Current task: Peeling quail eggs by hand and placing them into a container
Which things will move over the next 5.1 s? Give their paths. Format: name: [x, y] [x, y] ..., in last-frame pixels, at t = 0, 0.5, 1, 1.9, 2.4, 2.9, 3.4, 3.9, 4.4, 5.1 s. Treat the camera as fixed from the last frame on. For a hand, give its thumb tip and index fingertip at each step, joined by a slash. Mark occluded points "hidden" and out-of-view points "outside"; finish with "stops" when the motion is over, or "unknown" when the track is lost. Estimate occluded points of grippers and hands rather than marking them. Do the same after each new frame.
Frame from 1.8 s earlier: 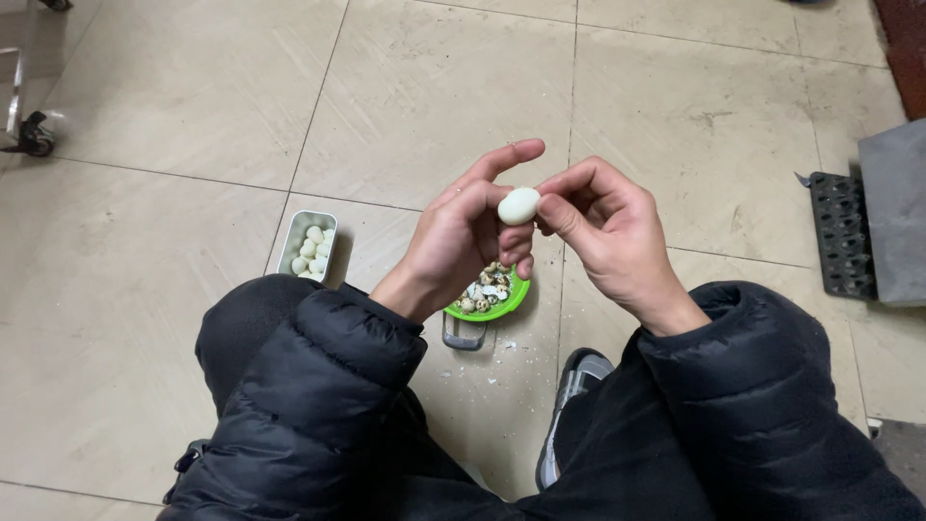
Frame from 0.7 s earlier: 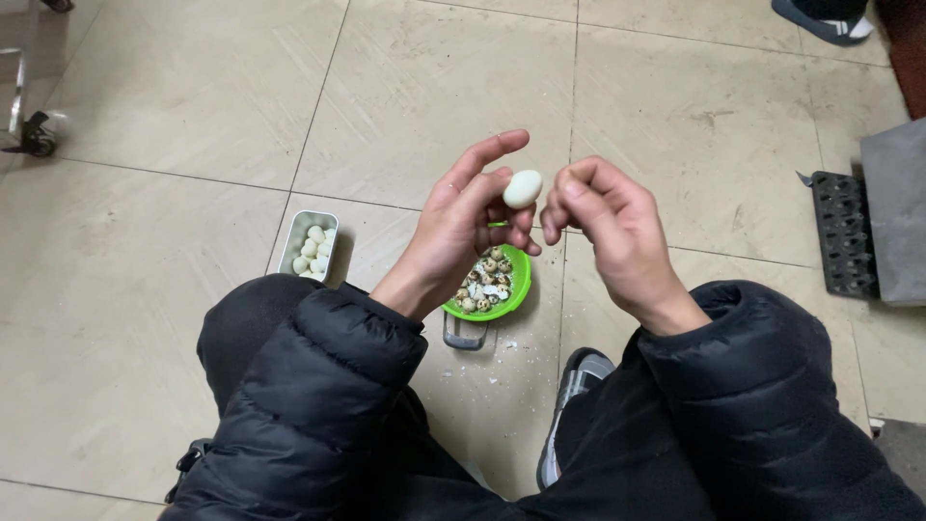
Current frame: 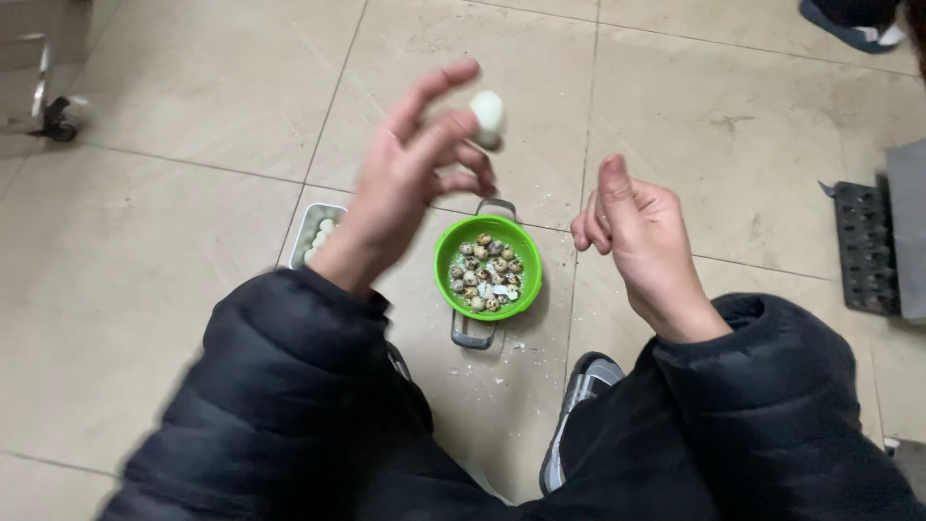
speckled quail egg: hidden hidden hidden hidden hidden hidden hidden [522, 231] [536, 228] [544, 232]
left hand: [474, 121]/[476, 68] [303, 231]/[288, 216] [278, 229]/[286, 233] [613, 208]/[635, 176] [456, 235]/[450, 239] [446, 286]/[445, 286] [457, 293]/[456, 275] [527, 247]/[533, 214] [525, 232]/[529, 217] [542, 235]/[542, 222]
right hand: [611, 159]/[609, 241] [469, 184]/[459, 188] [502, 186]/[482, 179] [577, 162]/[541, 174] [615, 152]/[612, 147] [624, 226]/[623, 231] [591, 232]/[581, 231] [534, 229]/[526, 228] [551, 227]/[536, 215] [550, 222]/[525, 225]

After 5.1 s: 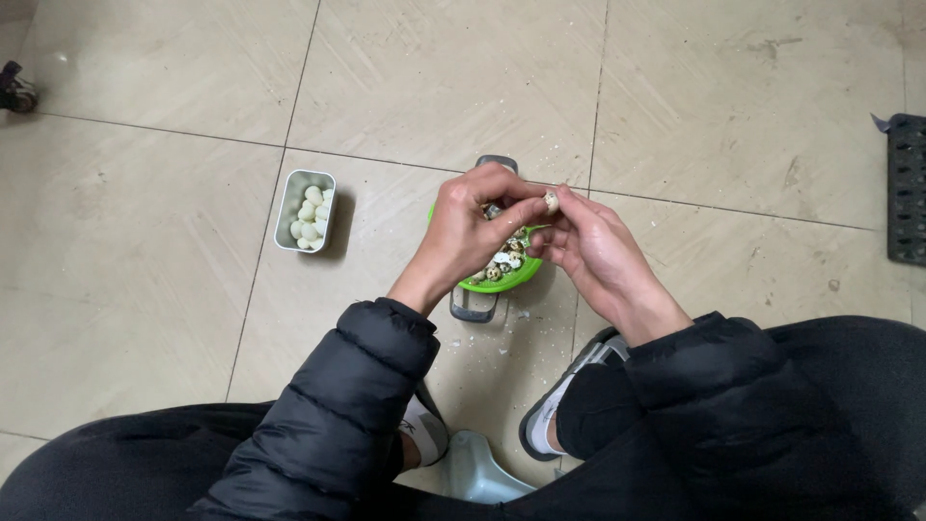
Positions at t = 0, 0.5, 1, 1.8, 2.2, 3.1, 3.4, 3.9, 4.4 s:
speckled quail egg: [551, 201] [547, 205] [397, 186] hidden hidden hidden [401, 209] hidden hidden
left hand: [548, 207]/[548, 192] [517, 206]/[539, 162] [407, 194]/[400, 167] [400, 225]/[399, 209] [401, 224]/[394, 205] [402, 212]/[400, 189] [409, 213]/[397, 190] [416, 215]/[410, 209] [409, 235]/[402, 209]
right hand: [559, 187]/[531, 191] [559, 193]/[543, 189] [517, 185]/[509, 185] [525, 199]/[514, 204] [523, 199]/[511, 204] stops

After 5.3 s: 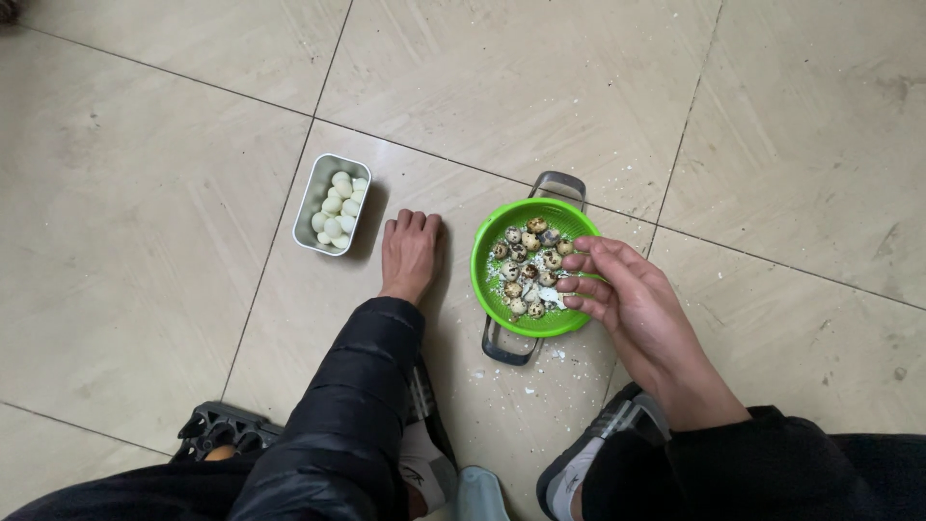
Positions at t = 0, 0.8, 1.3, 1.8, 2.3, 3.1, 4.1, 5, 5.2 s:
speckled quail egg: hidden [437, 223] hidden hidden hidden hidden [754, 332] [761, 325] [748, 324]
left hand: [433, 232]/[436, 226] [434, 231]/[434, 214] [442, 234]/[439, 211] [440, 239]/[441, 212] [431, 251]/[434, 237] [480, 160]/[469, 149] [759, 371]/[808, 326] [762, 364]/[785, 346] [747, 360]/[753, 342]
right hand: [597, 247]/[577, 243] [598, 245]/[578, 243] [596, 242]/[576, 240] [599, 240]/[577, 237] [606, 240]/[584, 234] [710, 216]/[703, 201] [823, 326]/[750, 264] [786, 282]/[722, 264] [767, 281]/[715, 262]

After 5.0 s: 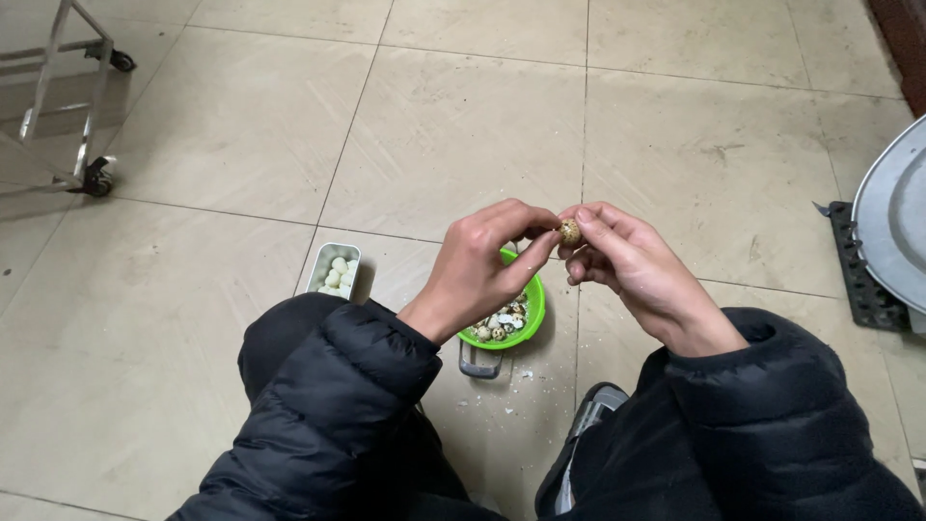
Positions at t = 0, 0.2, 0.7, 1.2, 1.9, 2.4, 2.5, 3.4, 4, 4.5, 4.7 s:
left hand: [557, 235]/[564, 223] [553, 238]/[555, 230] [546, 239]/[545, 235] [541, 239]/[537, 238] [547, 241]/[543, 238] [542, 236]/[543, 233] [547, 238]/[549, 232] [547, 240]/[547, 231] [540, 234]/[544, 229] [544, 240]/[543, 238] [540, 242]/[534, 247]
right hand: [579, 211]/[559, 220] [573, 215]/[556, 221] [565, 218]/[550, 224] stops

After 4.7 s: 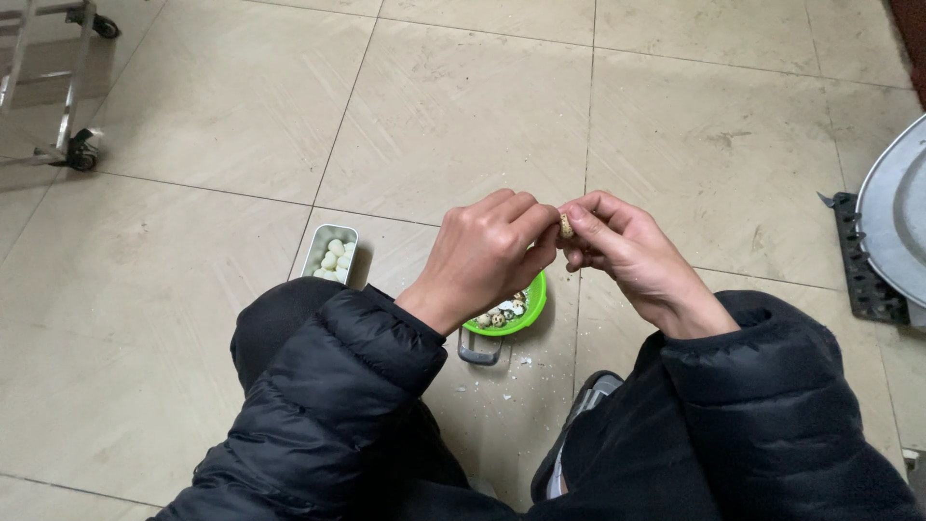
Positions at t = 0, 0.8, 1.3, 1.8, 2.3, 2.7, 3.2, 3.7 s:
left hand: [547, 228]/[541, 233] [548, 217]/[544, 221] [553, 222]/[552, 218] [549, 219]/[549, 219] [555, 222]/[561, 216] [557, 231]/[553, 228] [553, 229]/[549, 228] [568, 231]/[578, 196]

